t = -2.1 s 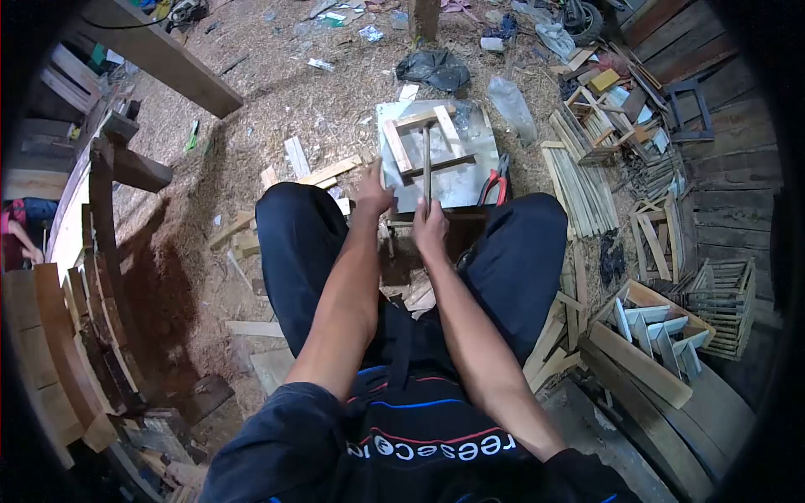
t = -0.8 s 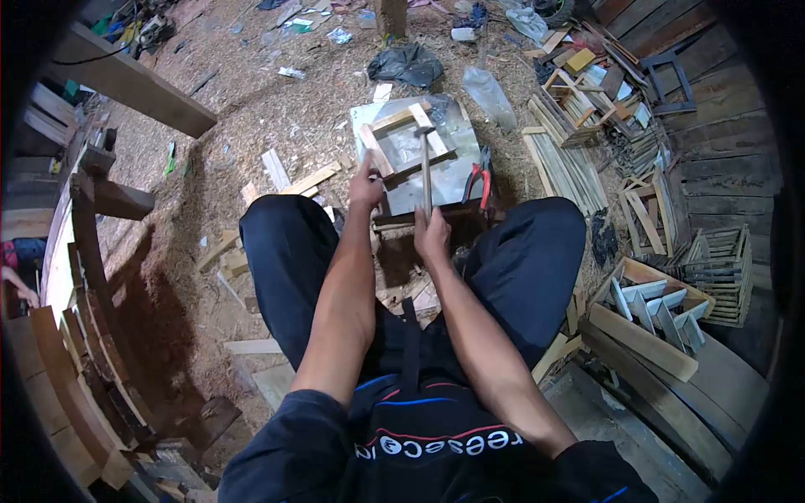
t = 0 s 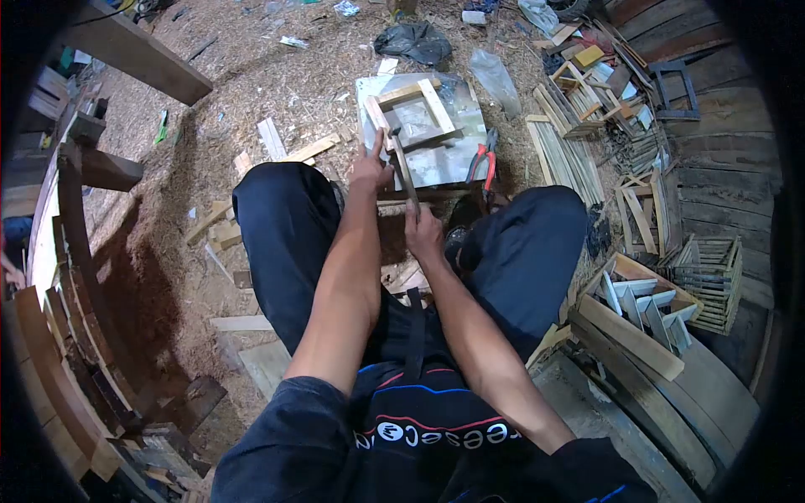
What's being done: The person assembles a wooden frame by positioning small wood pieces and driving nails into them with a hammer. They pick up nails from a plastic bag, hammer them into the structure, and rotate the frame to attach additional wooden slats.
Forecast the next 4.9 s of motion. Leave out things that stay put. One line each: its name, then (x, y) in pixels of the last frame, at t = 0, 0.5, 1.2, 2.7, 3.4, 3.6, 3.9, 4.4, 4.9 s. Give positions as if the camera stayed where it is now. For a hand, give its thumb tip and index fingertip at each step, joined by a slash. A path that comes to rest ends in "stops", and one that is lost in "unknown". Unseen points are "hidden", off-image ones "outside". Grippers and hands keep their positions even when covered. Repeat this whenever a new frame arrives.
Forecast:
left hand: (390, 168)/(379, 126) (385, 175)/(377, 127) (383, 183)/(377, 128) (386, 170)/(377, 127) stops
right hand: (409, 202)/(415, 215) (404, 209)/(411, 218) (409, 210)/(415, 220) (416, 206)/(414, 209) (414, 205)/(415, 204) (411, 208)/(414, 205) (408, 217)/(415, 205) stops

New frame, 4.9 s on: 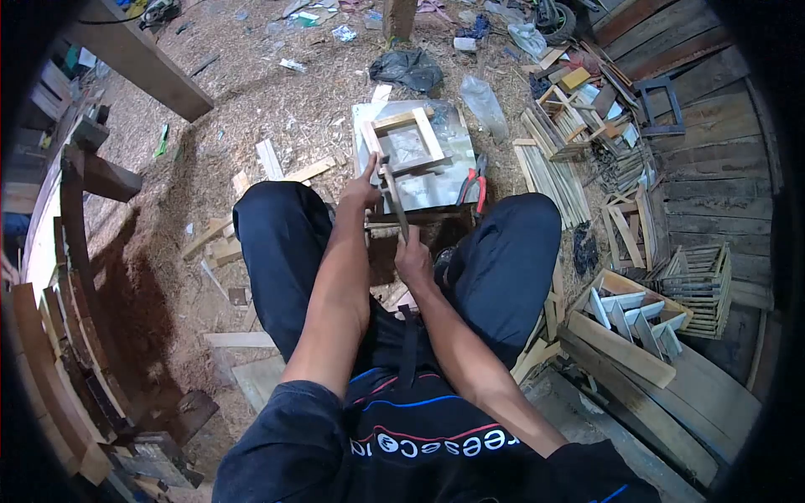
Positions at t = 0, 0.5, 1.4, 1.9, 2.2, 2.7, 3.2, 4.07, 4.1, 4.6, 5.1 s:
hammer with wooden handle: (395, 196) (396, 197) (403, 192) (404, 191) (396, 198) (402, 192) (408, 189) (436, 152) (441, 149) (424, 136) (436, 131)
small square wooden frame: (402, 143) (403, 144) (403, 144) (401, 144) (402, 143) (403, 143) (403, 143) (401, 143) (404, 141) (396, 158) (394, 162)
left hand: (374, 194)/(373, 153) (376, 196)/(373, 153) (375, 198)/(372, 153) (374, 195)/(372, 153) (372, 197)/(373, 153) (374, 194)/(374, 152) (373, 194)/(372, 152) (388, 163)/(373, 138) (388, 157)/(373, 133) (374, 151)/(379, 159) (350, 141)/(365, 158)
right hand: (401, 238)/(408, 225) (399, 239)/(407, 232) (402, 235)/(412, 224) (403, 237)/(410, 226) (404, 238)/(410, 234) (406, 235)/(413, 225) (406, 232)/(413, 225) (424, 186)/(432, 195) (429, 180)/(436, 188) (425, 166)/(436, 151) (427, 161)/(431, 167)

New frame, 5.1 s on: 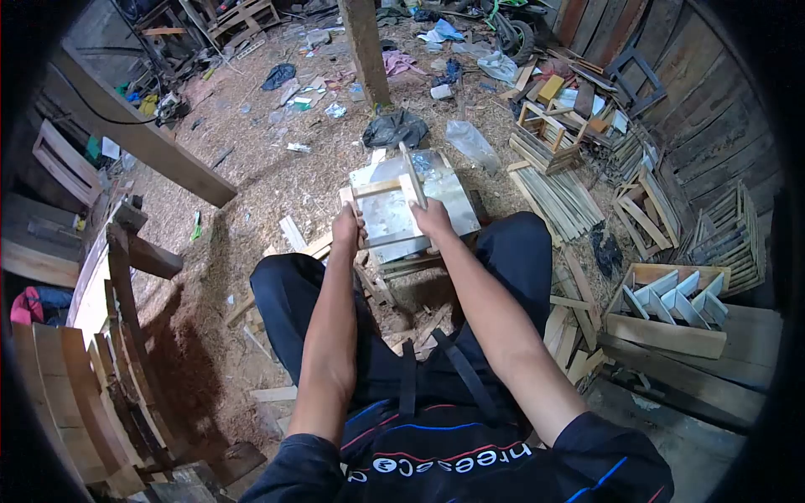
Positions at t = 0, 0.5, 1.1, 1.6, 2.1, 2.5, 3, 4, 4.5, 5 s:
hammer with wooden handle: (413, 176) (447, 122) (444, 115) (433, 121) (433, 168) (417, 204) (416, 207) (425, 199) stops
small square wooden frame: (385, 211) (387, 148) (346, 160) (379, 180) (384, 230) (385, 247) (385, 236) (392, 223) stops
left hand: (345, 201)/(361, 213) (330, 153)/(355, 159) (327, 145)/(325, 146) (341, 155)/(347, 164) (362, 209)/(366, 216) (369, 228)/(371, 236) (365, 223)/(367, 230) (400, 177)/(394, 172) (415, 170)/(412, 168) (413, 166)/(412, 166)
right hand: (411, 203)/(418, 208) (431, 149)/(423, 157) (427, 152)/(431, 154) (425, 153)/(417, 159) (436, 195)/(443, 198) (434, 223)/(440, 219) (430, 227)/(437, 221) (428, 175)/(435, 168) (430, 173)/(435, 167) (430, 163)/(429, 158)

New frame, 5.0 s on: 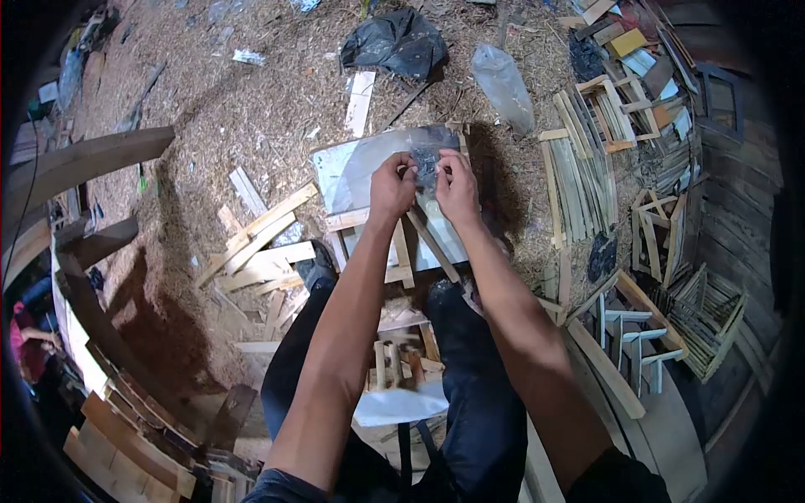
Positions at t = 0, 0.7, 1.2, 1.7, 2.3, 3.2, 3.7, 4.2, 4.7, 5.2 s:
small clear bag of nails: (425, 166) (437, 279) outside hidden outside (584, 341) (545, 253) (520, 207) (524, 231) (455, 160)
left hand: (414, 168)/(411, 163) (421, 288)/(418, 283) outside unknown
right hand: (440, 169)/(441, 162) (461, 292)/(466, 281) unknown

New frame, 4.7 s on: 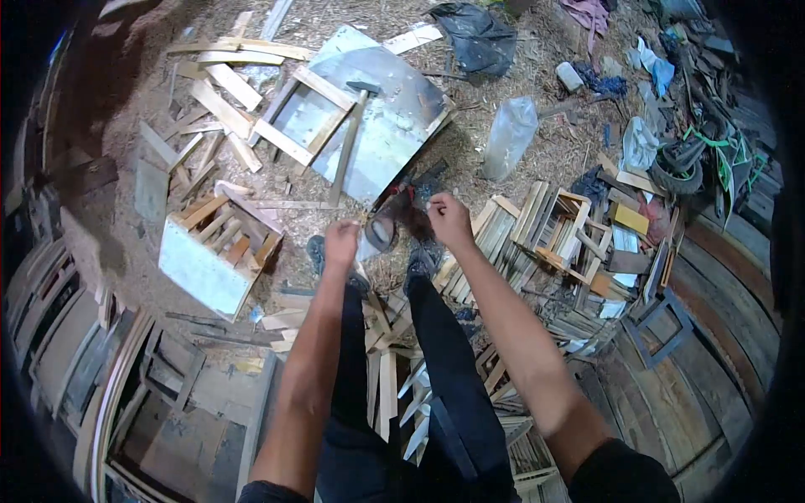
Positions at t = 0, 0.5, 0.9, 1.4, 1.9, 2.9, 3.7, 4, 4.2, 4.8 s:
hammer with wooden handle: (350, 138) (350, 138) (350, 138) (350, 138) (350, 138) (350, 138) (374, 52) (316, 23) (205, 110) (164, 233)
small square wooden frame: (303, 116) (303, 116) (305, 114) (275, 55) (286, 28) (311, 35) (300, 34) (212, 103) (173, 205) (182, 274)
small clear bag of nails: (419, 221) (423, 118) (407, 108) (401, 53) hidden hidden hidden hidden hidden hidden
low work table with stained grey top: (362, 116) (366, 116) (369, 124) (358, 73) (346, 50) (366, 40) (374, 41) stops
left hand: (356, 219)/(355, 220) (307, 161)/(311, 174) (287, 146)/(307, 152) (251, 90)/(279, 101) (269, 53)/(272, 85) (302, 57)/(314, 83) (267, 57)/(263, 51) (216, 141)/(211, 148) (187, 227)/(190, 236) (205, 278)/(216, 279)
right hand: (428, 205)/(432, 201) (414, 122)/(429, 110) (390, 76)/(413, 74) (385, 10)/(412, 19) (381, 14)/(395, 17) outside (364, 39)/(383, 39) (305, 31)/(323, 26) (190, 134)/(203, 117) (166, 249)/(169, 235)

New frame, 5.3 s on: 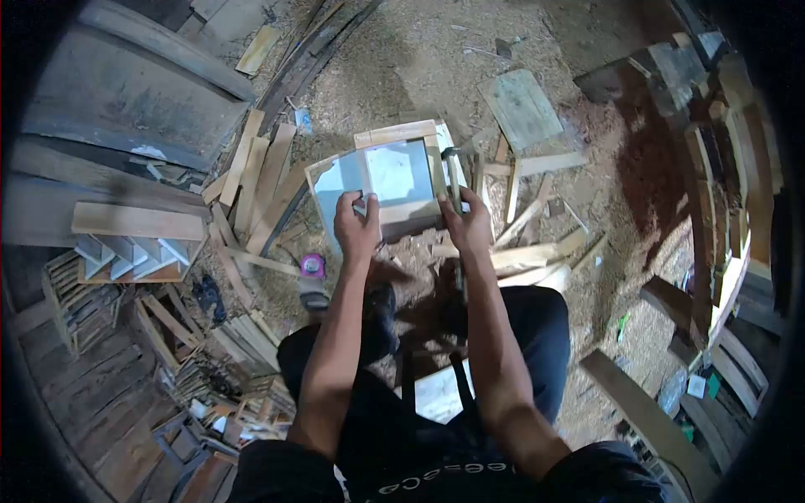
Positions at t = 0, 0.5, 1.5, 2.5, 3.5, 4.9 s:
hammer with wooden handle: (455, 201) (446, 196) (448, 229) (453, 243) stops
small square wooden frame: (399, 175) (386, 179) (392, 194) (395, 202) stops
left hand: (374, 199)/(362, 197) (359, 209)/(353, 212) (379, 226)/(361, 215) (381, 236)/(357, 216) (380, 231)/(365, 216) (377, 233)/(357, 214)
right hand: (443, 197)/(454, 192) (430, 197)/(443, 187) (436, 230)/(448, 220) (439, 238)/(453, 224) (435, 231)/(451, 217) (439, 236)/(451, 217)

